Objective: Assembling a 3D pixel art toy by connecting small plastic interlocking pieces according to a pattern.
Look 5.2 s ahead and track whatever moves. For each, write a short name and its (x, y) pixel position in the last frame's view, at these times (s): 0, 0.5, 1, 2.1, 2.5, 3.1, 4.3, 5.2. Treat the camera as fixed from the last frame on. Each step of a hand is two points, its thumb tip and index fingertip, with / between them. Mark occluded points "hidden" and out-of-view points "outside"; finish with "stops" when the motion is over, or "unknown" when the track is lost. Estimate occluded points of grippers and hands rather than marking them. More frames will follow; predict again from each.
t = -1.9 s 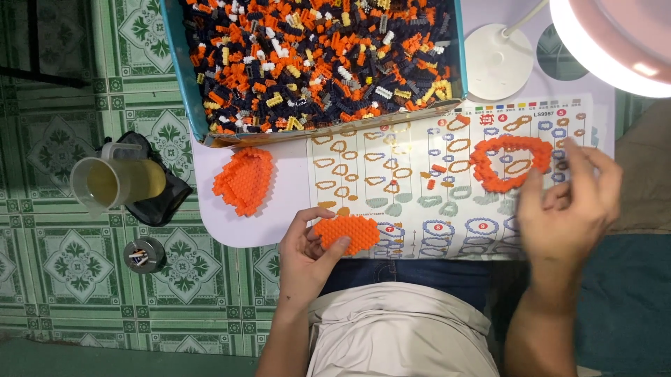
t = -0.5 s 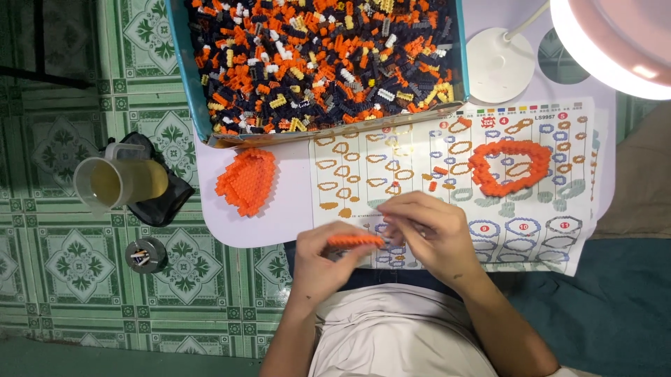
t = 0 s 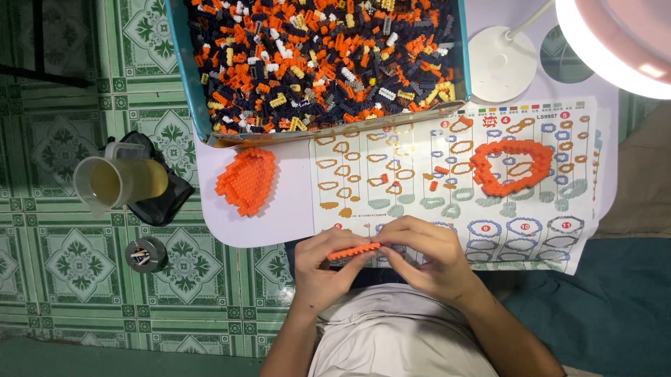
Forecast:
flat orange brick plate: (353, 251) (378, 269) (346, 234) (349, 245) (344, 239) (343, 232) (357, 230) (367, 230)
left hand: (372, 257)/(367, 243) (390, 276)/(397, 266) (361, 237)/(356, 231) (373, 247)/(365, 241) (364, 243)/(360, 240) (357, 234)/(353, 238) (369, 234)/(358, 225) (367, 232)/(363, 229)
right hand: (385, 255)/(378, 245) (389, 245)/(380, 232) (381, 237)/(370, 224) (380, 242)/(371, 238) (377, 241)/(365, 236) (377, 238)/(364, 234) (375, 238)/(368, 209) (381, 231)/(373, 220)

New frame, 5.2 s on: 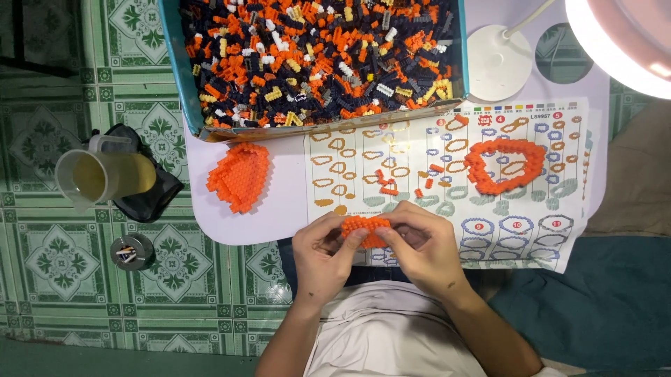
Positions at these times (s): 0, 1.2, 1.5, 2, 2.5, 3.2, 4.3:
flat orange brick plate: (366, 229) (342, 191) stops
small orange brick strip: hidden (391, 201) (390, 200) (407, 224) (381, 203) (384, 204) (395, 210)
left hand: (365, 231)/(361, 227) (389, 207)/(392, 190) (388, 207)/(391, 197) (400, 231)/(411, 225) (390, 216)/(386, 202) (404, 214)/(394, 196) (393, 219)/(389, 209)
right hand: (378, 230)/(371, 219) (402, 209)/(394, 197) (401, 205)/(394, 195) (408, 200)/(403, 190) (400, 215)/(392, 205) (405, 213)/(398, 203) (400, 222)/(394, 209)

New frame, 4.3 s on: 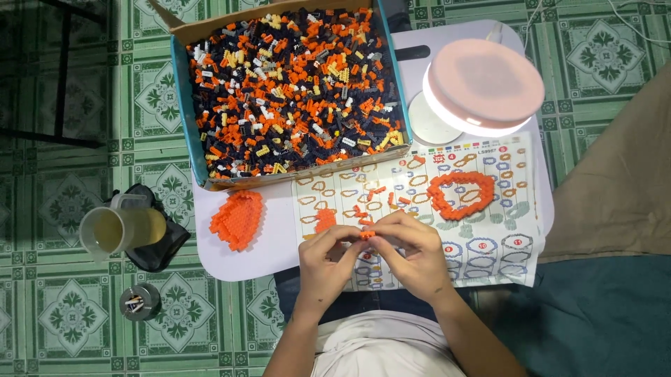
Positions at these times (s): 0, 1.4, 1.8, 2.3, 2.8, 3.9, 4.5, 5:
small orange brick strip: (367, 235) (375, 254) (372, 253) (369, 261) (385, 270) (358, 255) (366, 261) (379, 246)
left hand: (367, 244)/(363, 234) (372, 260)/(375, 251) (367, 263)/(366, 247) (364, 269)/(365, 256) (380, 276)/(385, 268) (360, 262)/(358, 253) (371, 266)/(369, 259) (377, 253)/(376, 240)
right hand: (371, 244)/(366, 233) (379, 235)/(379, 224) (378, 263)/(371, 241) (385, 259)/(381, 255) (399, 241)/(390, 221) (371, 265)/(366, 249) (385, 266)/(378, 256) (399, 241)/(392, 216)

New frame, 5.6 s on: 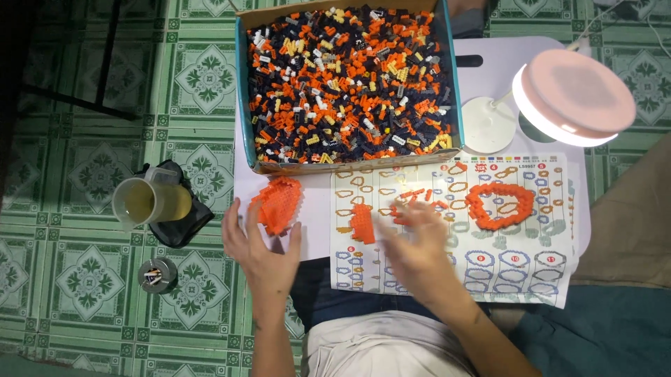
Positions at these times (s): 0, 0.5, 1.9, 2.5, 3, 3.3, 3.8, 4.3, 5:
flat orange brick plate: (363, 223) (400, 204) (388, 206) stops
hollow orange brick shell: (277, 204) (298, 210) (303, 209) (304, 208) (305, 214) (307, 215) (317, 208) (310, 209) (312, 208)
left hand: (299, 227)/(259, 203) (304, 236)/(275, 206) (320, 242)/(280, 197) (315, 243)/(284, 199) (323, 244)/(276, 211) (331, 233)/(279, 207) (340, 226)/(300, 219) (329, 226)/(288, 217) (335, 227)/(294, 218)
right hand: (383, 241)/(371, 216) (401, 233)/(393, 213) (399, 236)/(386, 222) stops

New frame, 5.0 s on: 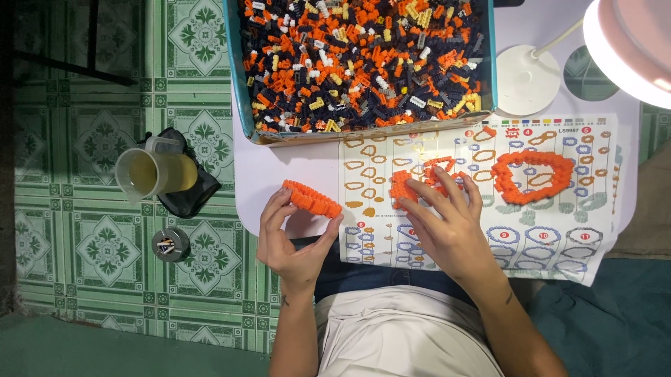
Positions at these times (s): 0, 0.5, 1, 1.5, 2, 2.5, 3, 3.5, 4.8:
flat orange brick plate: (403, 187) (403, 187) (403, 187) (403, 187) (403, 187) (403, 187) (403, 187) (403, 187) (403, 251)
hollow orange brick shell: (311, 199) (308, 198) (302, 198) (299, 196) (304, 196) (318, 208) (351, 224) (345, 227) (285, 187)
left hand: (342, 211)/(296, 204) (339, 211)/(302, 209) (324, 209)/(294, 205) (323, 210)/(292, 206) (332, 210)/(300, 209) (342, 220)/(307, 211) (351, 240)/(333, 228) (348, 254)/(317, 216) (395, 262)/(394, 245)
right hand: (410, 216)/(398, 201) (410, 216)/(398, 201) (409, 216)/(398, 201) (408, 216)/(397, 200) (409, 217)/(396, 202) (386, 230)/(378, 212) (372, 251)/(365, 225) (366, 254)/(358, 229) (401, 282)/(406, 237)

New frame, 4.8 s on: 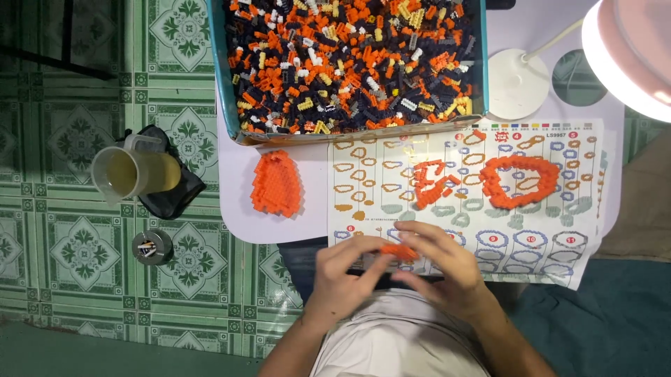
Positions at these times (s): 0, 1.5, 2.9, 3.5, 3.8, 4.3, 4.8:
flat orange brick plate: (397, 251) (438, 246) (408, 239) (400, 241) (395, 237) (398, 243) (390, 229)
left hand: (389, 262)/(388, 245) (420, 249)/(422, 238) (419, 251)/(419, 241) (408, 250)/(409, 241) (398, 248)/(388, 238) (404, 253)/(404, 240) (396, 243)/(389, 229)
right hand: (394, 282)/(400, 237) (428, 255)/(435, 239) (436, 252)/(429, 239) (420, 262)/(415, 233) (423, 248)/(422, 223) (422, 249)/(417, 235) (430, 227)/(422, 211)

